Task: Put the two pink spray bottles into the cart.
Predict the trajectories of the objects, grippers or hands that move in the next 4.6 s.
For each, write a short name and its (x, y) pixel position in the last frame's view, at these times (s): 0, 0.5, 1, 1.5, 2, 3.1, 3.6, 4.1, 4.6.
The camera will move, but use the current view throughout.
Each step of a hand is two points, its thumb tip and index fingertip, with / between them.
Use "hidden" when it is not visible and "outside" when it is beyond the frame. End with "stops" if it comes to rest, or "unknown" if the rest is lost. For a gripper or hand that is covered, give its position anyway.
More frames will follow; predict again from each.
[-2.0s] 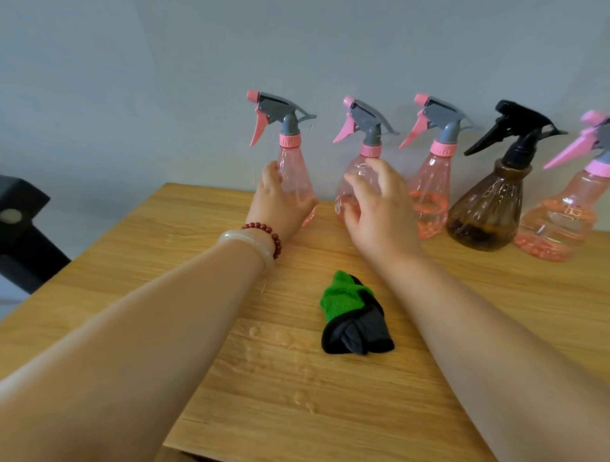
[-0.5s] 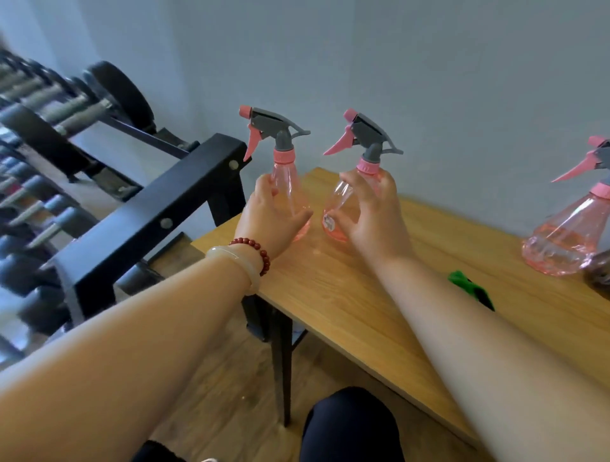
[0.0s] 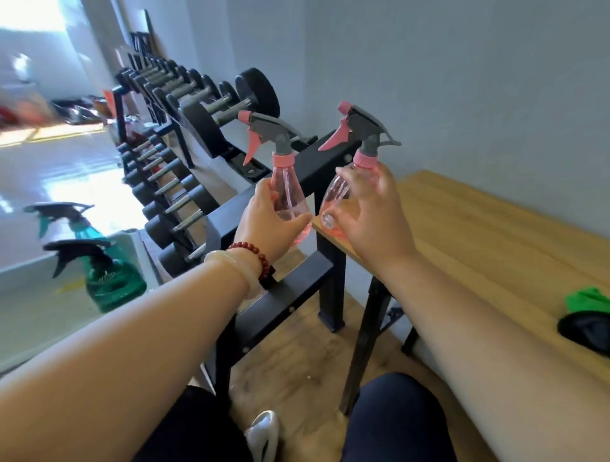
pink conical spray bottle: (286, 188) (184, 222) (125, 249) (61, 278) outside (14, 274) (36, 259) (18, 241) (18, 241)
round pink spray bottle with sticker: (355, 181) (260, 230) (199, 259) (153, 272) (69, 281) (69, 273) (84, 268) (77, 270) (14, 293)
left hand: (310, 213)/(284, 184) (214, 251)/(172, 216) (158, 274)/(108, 242) (95, 308)/(45, 274) outside (28, 298)/outside (48, 292)/(21, 264) (17, 289)/outside outside
right hand: (332, 204)/(337, 168) (235, 268)/(246, 234) (172, 302)/(202, 237) (109, 323)/(148, 259) (12, 338)/(50, 270) (27, 314)/(49, 257) (43, 308)/(68, 253) (35, 312)/(59, 254) outside/(1, 268)

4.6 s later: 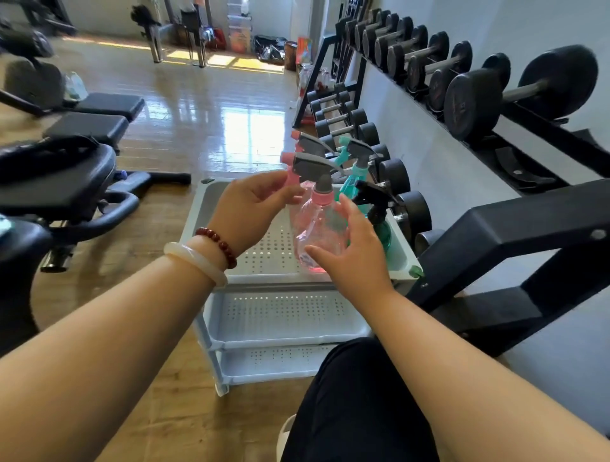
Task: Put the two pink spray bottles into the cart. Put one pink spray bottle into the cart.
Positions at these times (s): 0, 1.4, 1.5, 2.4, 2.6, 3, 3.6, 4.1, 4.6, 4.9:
left hand: (298, 187)/(305, 178) (307, 210)/(288, 179) (310, 218)/(292, 185) (556, 295)/(553, 273) outside outside outside unknown
right hand: (305, 247)/(339, 194) (345, 260)/(348, 249) (345, 262)/(348, 248) (606, 316)/outside outside outside unknown

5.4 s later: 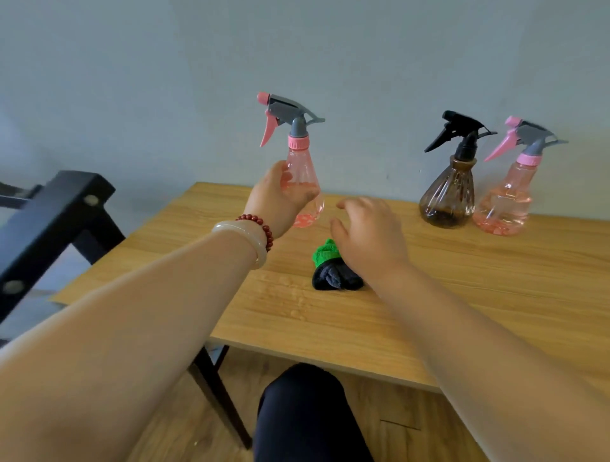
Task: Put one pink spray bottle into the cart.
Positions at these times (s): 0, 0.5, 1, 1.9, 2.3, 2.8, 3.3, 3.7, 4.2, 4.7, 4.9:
pink conical spray bottle with liquid: (300, 167) (93, 210) outside hidden hidden hidden hidden hidden hidden hidden hidden
left hand: (317, 186)/(289, 161) (127, 235)/(97, 207) outside unknown
right hand: (332, 216)/(339, 206) (173, 261)/(184, 240) outside outside unknown

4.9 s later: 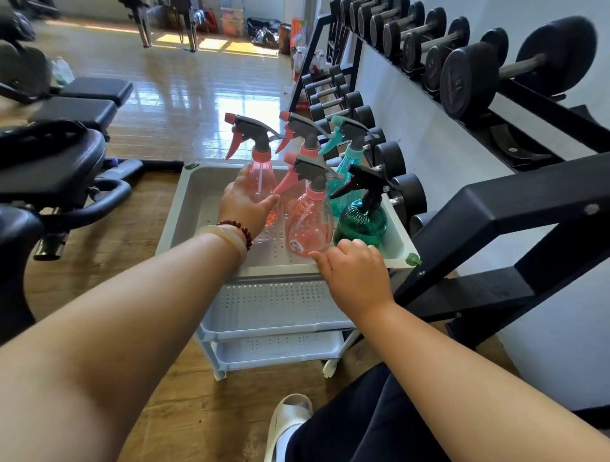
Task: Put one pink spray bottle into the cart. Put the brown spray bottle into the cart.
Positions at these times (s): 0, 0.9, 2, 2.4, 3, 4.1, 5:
pink conical spray bottle with liquid: (262, 174) (265, 187) stops
left hand: (276, 192)/(249, 161) (279, 229)/(265, 247) (294, 285)/(267, 281) (319, 266)/(298, 273) (424, 259)/(392, 259) outside unknown
right hand: (319, 247)/(334, 266) (306, 259)/(336, 268) (317, 287)/(347, 295) (332, 282)/(352, 277) (417, 263)/(431, 259) outside unknown

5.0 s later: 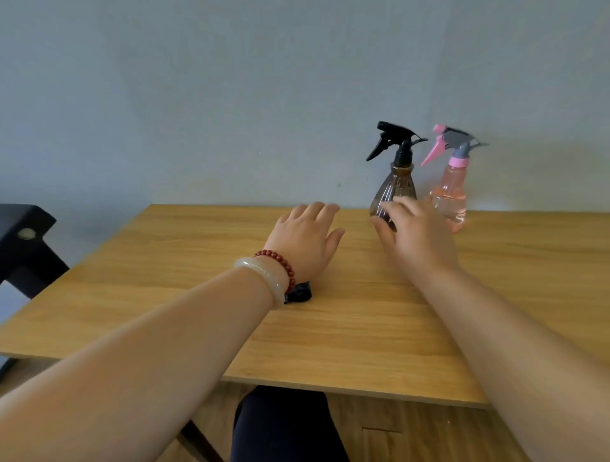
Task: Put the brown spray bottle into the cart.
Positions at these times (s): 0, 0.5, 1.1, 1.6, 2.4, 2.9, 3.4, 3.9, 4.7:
brown spray bottle with black trigger: (397, 178) (397, 178) (395, 181) (381, 185) (277, 169) (68, 222) outside hidden hidden
left hand: (341, 226)/(335, 203) (386, 209)/(380, 182) (410, 199)/(388, 179) (403, 205)/(374, 184) (297, 192)/(264, 165) (97, 245)/(49, 221) outside unknown
right hand: (378, 218)/(387, 213) (402, 225)/(410, 208) (409, 225)/(417, 202) (410, 228)/(417, 206) (327, 234)/(329, 207) (137, 288)/(149, 254) outside outside unknown

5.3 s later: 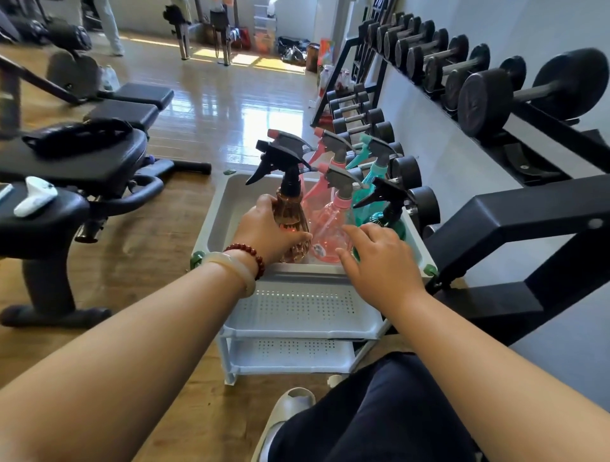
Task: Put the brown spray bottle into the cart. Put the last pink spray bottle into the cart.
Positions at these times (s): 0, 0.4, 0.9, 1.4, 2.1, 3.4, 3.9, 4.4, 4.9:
left hand: (311, 232)/(280, 202) (312, 239)/(283, 209) (298, 219)/(290, 201) (300, 217)/(287, 198) (343, 262)/(334, 227) outside outside unknown
right hand: (341, 249)/(347, 229) (343, 251)/(349, 230) (345, 252)/(350, 230) (345, 253)/(349, 231) (361, 270)/(370, 249) outside unknown

